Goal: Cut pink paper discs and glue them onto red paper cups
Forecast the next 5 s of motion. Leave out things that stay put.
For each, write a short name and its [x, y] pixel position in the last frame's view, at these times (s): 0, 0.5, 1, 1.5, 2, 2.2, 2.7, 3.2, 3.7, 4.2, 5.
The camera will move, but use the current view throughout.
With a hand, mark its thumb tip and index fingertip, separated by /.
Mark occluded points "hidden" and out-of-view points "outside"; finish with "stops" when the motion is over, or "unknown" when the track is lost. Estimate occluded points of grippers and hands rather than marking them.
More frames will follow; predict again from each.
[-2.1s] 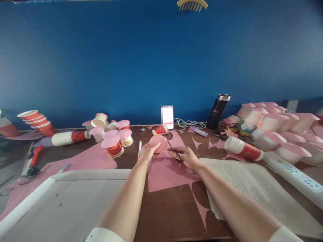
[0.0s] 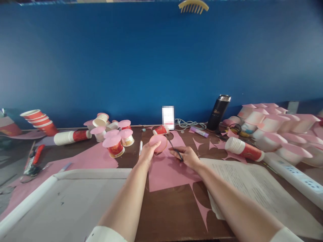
pink paper disc: [158, 143] [156, 142] [156, 142] [162, 144] [158, 140] [156, 139] stops
black-handled scissors: [175, 149] [174, 148] [174, 150] [166, 159] [176, 142] [176, 146] [169, 157] stops
right hand: [170, 151]/[169, 149] [171, 150]/[169, 148] [170, 152]/[172, 148] [167, 160]/[168, 158] [177, 148]/[176, 144] [174, 147]/[174, 143] [164, 157]/[163, 155] stops

